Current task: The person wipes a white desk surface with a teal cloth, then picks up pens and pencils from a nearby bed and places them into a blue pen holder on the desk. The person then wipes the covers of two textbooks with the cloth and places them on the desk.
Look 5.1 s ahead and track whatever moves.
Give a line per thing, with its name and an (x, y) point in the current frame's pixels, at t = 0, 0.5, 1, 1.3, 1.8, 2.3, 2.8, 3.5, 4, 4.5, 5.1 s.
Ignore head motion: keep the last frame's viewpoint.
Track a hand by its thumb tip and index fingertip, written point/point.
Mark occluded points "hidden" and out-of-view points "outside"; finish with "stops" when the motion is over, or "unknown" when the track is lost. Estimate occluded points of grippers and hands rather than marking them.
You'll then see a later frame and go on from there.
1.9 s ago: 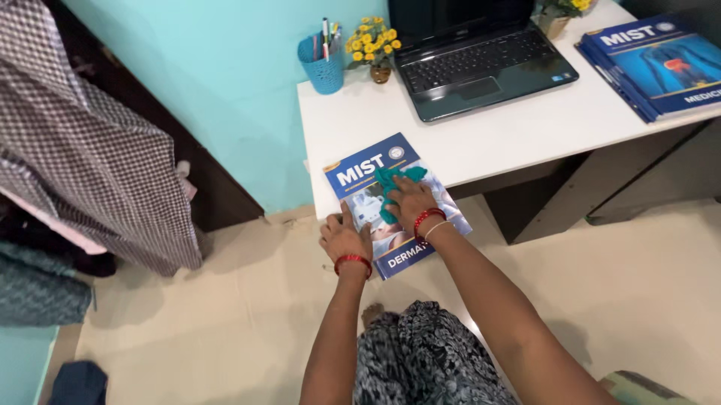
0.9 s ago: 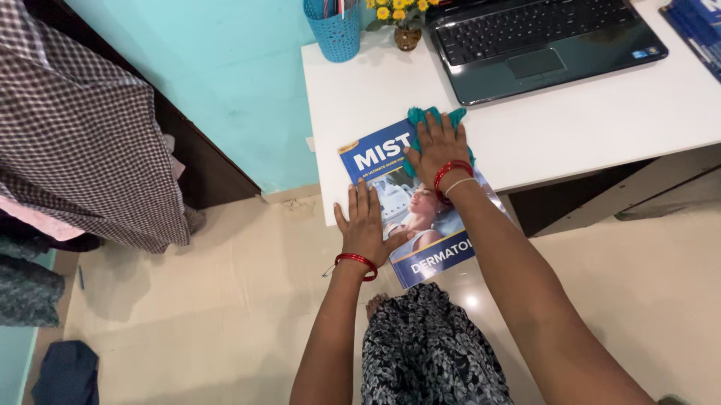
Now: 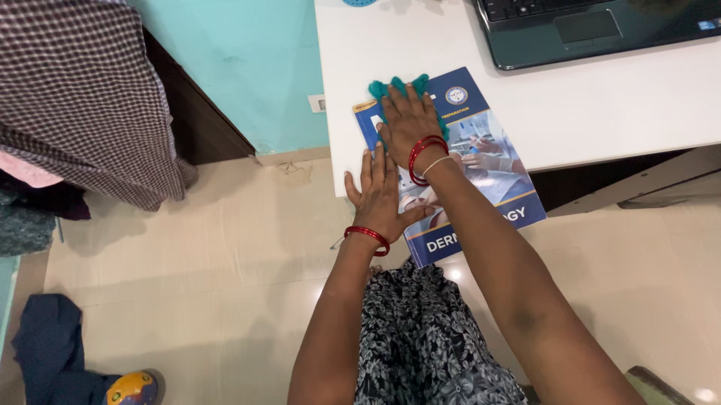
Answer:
blue MIST Dermatology textbook: (447, 164) (456, 167) (435, 168) (441, 165) (447, 160) (443, 163) (448, 168) (433, 134) (431, 126) (424, 128) (423, 123)
teal cloth: (406, 106) (378, 118) (402, 174) (391, 147) (418, 113) (491, 126) (487, 165) (465, 121) (391, 124) (395, 171) (408, 177)
left hand: (434, 215)/(388, 153) (439, 214)/(380, 153) (407, 212)/(355, 150) (429, 215)/(362, 152) (434, 213)/(372, 152) (432, 213)/(373, 151) (433, 217)/(377, 151) (423, 237)/(366, 166) (421, 232)/(367, 166) (415, 229)/(361, 166) (415, 225)/(364, 158)
right hand: (381, 125)/(386, 97) (381, 144)/(360, 133) (394, 198)/(377, 189) (381, 169)/(368, 142) (391, 135)/(395, 103) (463, 133)/(476, 103) (452, 180)/(460, 148) (429, 135)/(444, 106) (369, 151)/(368, 122) (385, 192)/(370, 168) (400, 202)/(381, 180)

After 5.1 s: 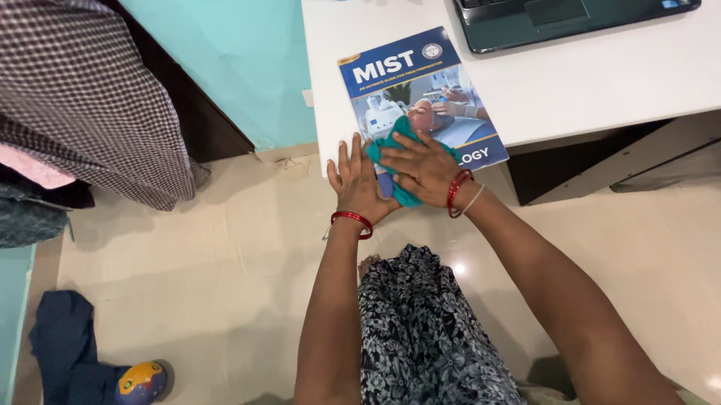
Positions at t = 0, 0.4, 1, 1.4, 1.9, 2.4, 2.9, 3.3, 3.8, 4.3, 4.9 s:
blue MIST Dermatology textbook: (420, 110) (420, 109) (422, 116) (424, 118) (426, 114) (426, 113) (423, 115) (428, 119) (444, 79) (405, 132) (402, 148)
teal cloth: (406, 158) (431, 113) (485, 134) (416, 153) (409, 177) (475, 164) (515, 157) (443, 162) (471, 142) (428, 215) (421, 167)
left hand: (411, 203)/(366, 141) (417, 205)/(366, 142) (407, 203)/(368, 140) (392, 191)/(368, 142) (389, 198)/(370, 138) (405, 201)/(368, 139) (406, 201)/(368, 139) (406, 200)/(372, 141) (387, 177)/(356, 148) (384, 180)/(347, 148) (388, 185)/(350, 153)
right hand: (398, 180)/(381, 160) (401, 135)/(405, 104) (453, 148)/(471, 119) (388, 173)/(390, 147) (395, 202)/(385, 185) (453, 186)/(445, 168) (495, 176)/(495, 153) (422, 191)/(417, 168) (481, 113)/(479, 106) (436, 175)/(428, 174) (403, 169)/(412, 145)

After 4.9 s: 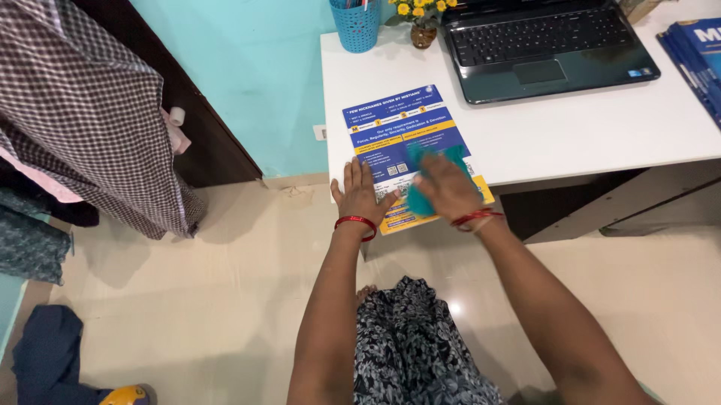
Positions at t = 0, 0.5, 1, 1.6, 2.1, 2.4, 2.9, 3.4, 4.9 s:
blue MIST Dermatology textbook: (416, 156) (421, 150) (424, 158) (427, 156) (426, 154) (428, 156) (434, 162) (441, 164) (443, 167)
teal cloth: (435, 174) (436, 143) (434, 169) (457, 104) (428, 103) (398, 111) (396, 132) (412, 169) (499, 191)
left hand: (402, 193)/(363, 162) (405, 202)/(368, 162) (399, 198)/(369, 159) (405, 199)/(374, 156) (404, 198)/(372, 155) (401, 202)/(374, 156) (409, 207)/(366, 152) (393, 202)/(366, 150) (415, 208)/(388, 165)
right hand: (418, 177)/(426, 153) (401, 159)/(412, 132) (404, 189)/(407, 159) (424, 108)/(439, 84) (396, 104)/(416, 83) (367, 118)/(378, 95) (373, 151)/(368, 130) (386, 190)/(376, 167) (464, 197)/(483, 168)

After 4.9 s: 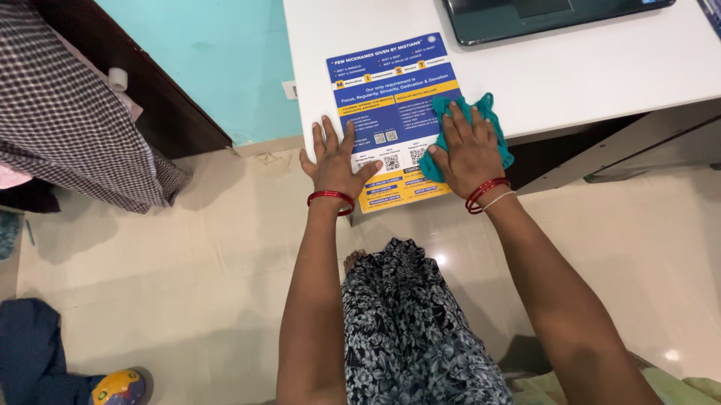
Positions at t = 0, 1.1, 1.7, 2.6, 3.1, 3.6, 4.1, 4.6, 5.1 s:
blue MIST Dermatology textbook: (406, 120) (393, 86) (393, 87) (393, 89) (383, 103) (381, 132) (389, 166) (369, 168) (359, 172)
teal cloth: (466, 137) (376, 105) (385, 138) (467, 112) (410, 161) (401, 180) (415, 178) (436, 145) (426, 142)
left hand: (382, 168)/(347, 126) (386, 182)/(328, 112) (370, 178)/(334, 110) (381, 191)/(347, 122) (361, 165)/(362, 143) (356, 188)/(364, 182) (359, 199)/(363, 183) (334, 201)/(333, 185) (303, 198)/(307, 191)
right hand: (431, 149)/(448, 116) (351, 131)/(346, 101) (362, 170)/(352, 158) (433, 121)/(448, 95) (382, 172)/(385, 148) (375, 195)/(370, 187) (397, 191)/(386, 188) (447, 149)/(445, 140) (432, 131)/(435, 113)

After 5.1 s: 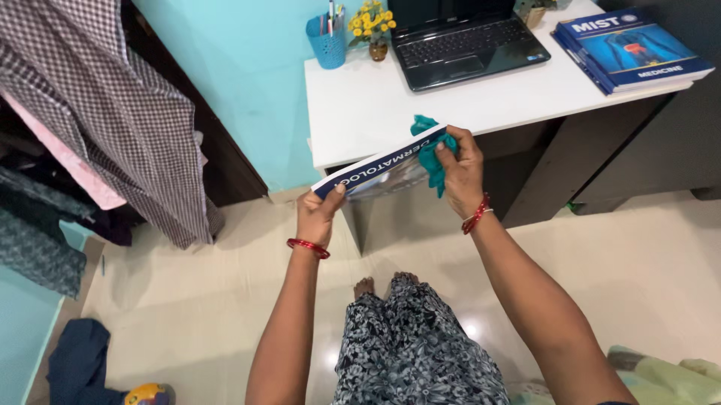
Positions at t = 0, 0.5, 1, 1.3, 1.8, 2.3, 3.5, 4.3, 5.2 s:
blue MIST Dermatology textbook: (383, 171) (439, 172) (408, 184) (408, 189) (401, 201) (387, 202) (362, 205) (347, 189) (307, 119)
teal cloth: (433, 152) (405, 160) (406, 167) (425, 164) (413, 173) (424, 160) (408, 154) (396, 163) (406, 129)
left hand: (341, 187)/(345, 185) (389, 179)/(391, 166) (353, 195)/(356, 185) (345, 189)/(340, 175) (386, 191)/(380, 191) (364, 199)/(356, 200) (331, 195)/(333, 202) (299, 188)/(305, 185) (253, 146)/(257, 140)
right hand: (437, 143)/(439, 132) (413, 160)/(413, 147) (418, 173)/(405, 165) (439, 172)/(424, 164) (407, 184)/(397, 182) (439, 167)/(430, 159) (415, 153)/(414, 144) (393, 148)/(396, 143) (406, 123)/(408, 117)

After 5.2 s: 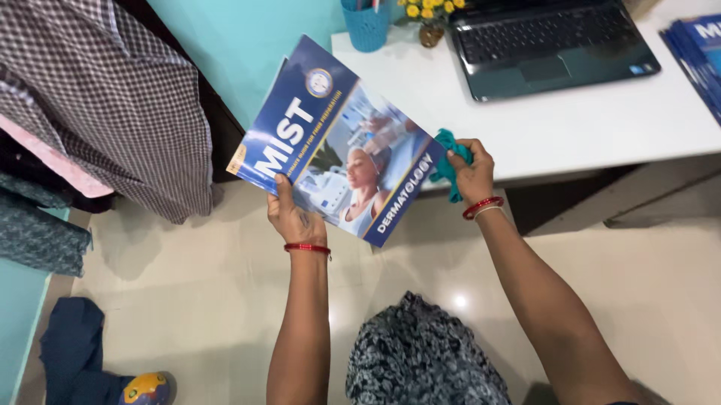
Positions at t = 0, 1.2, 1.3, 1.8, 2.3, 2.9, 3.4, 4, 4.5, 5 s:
blue MIST Dermatology textbook: (341, 146) (395, 178) (409, 184) (530, 229) (679, 273) outside outside outside outside outside
teal cloth: (449, 161) (469, 259) (469, 259) (469, 259) (469, 259) (469, 259) hidden hidden hidden hidden
left hand: (276, 175)/(280, 165) (324, 182)/(329, 174) (335, 184)/(341, 178) (453, 204)/(455, 196) (589, 229)/(592, 225) outside outside outside outside outside
right hand: (448, 152)/(451, 145) (484, 208)/(481, 194) (498, 221)/(496, 204) (609, 295)/(608, 278) outside outside outside outside outside outside

